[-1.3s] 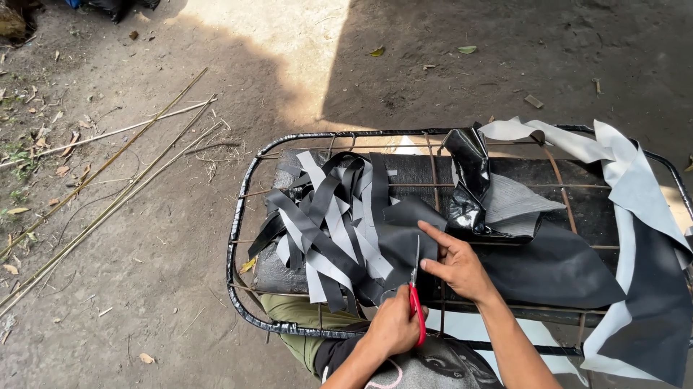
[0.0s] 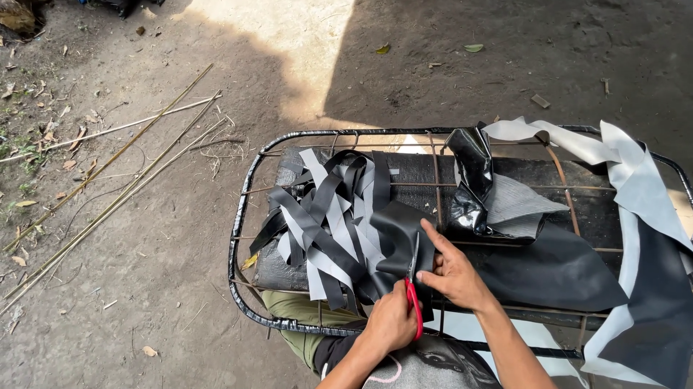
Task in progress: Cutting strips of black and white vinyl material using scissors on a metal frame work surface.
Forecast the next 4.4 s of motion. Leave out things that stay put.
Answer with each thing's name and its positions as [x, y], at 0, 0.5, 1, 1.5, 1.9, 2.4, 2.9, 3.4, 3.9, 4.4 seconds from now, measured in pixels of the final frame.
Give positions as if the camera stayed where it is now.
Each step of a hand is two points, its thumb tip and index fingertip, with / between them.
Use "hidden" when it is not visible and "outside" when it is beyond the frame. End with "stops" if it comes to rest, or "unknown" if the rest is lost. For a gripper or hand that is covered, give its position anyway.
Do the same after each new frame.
red-handled scissors: [412, 284] [416, 290] [420, 290] [419, 292] [420, 292] [413, 286] [414, 273] [403, 266] [403, 274] [399, 278]
black vinyl piece: [402, 240] [406, 240] [407, 248] [406, 251] [406, 250] [399, 245] [412, 227] [414, 231] [401, 233] [401, 241]
left hand: [416, 301]/[408, 302] [419, 306]/[412, 309] [426, 308]/[417, 307] [420, 309]/[418, 310] [421, 310]/[418, 312] [420, 301]/[413, 302] [417, 294]/[413, 294] [404, 286]/[403, 286] [400, 291]/[392, 296] [394, 297]/[390, 295]
right hand: [419, 275]/[424, 221] [425, 260]/[430, 222] [426, 261]/[429, 226] [428, 261]/[429, 226] [426, 264]/[431, 217] [418, 254]/[416, 215] [426, 248]/[431, 206] [410, 255]/[425, 208] [398, 240]/[427, 211] [391, 258]/[417, 230]

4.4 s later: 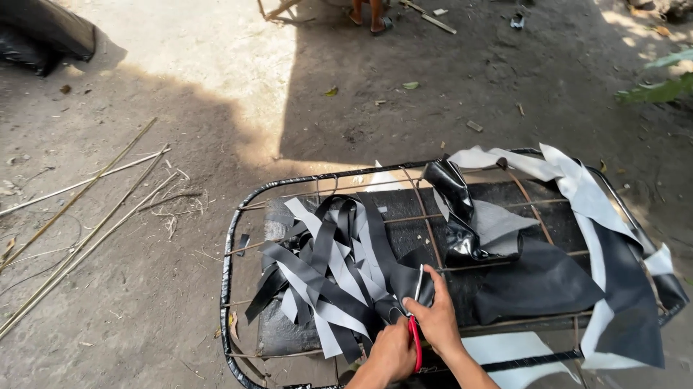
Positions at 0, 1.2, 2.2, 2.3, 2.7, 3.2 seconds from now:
red-handled scissors: [414, 318] [340, 253] [328, 198] [341, 222] [387, 312] [411, 320]
black vinyl piece: [412, 281] [471, 248] [383, 256] [393, 257] [435, 237] [419, 245]
left hand: [414, 338]/[408, 337] [340, 277]/[331, 270] [358, 213]/[343, 203] [371, 241]/[358, 228] [408, 346]/[397, 313] [424, 352]/[411, 327]
right hand: [406, 300]/[423, 267] [521, 218]/[525, 193] [407, 313]/[420, 265] [422, 294]/[423, 269] [441, 256]/[452, 214] [420, 283]/[424, 236]

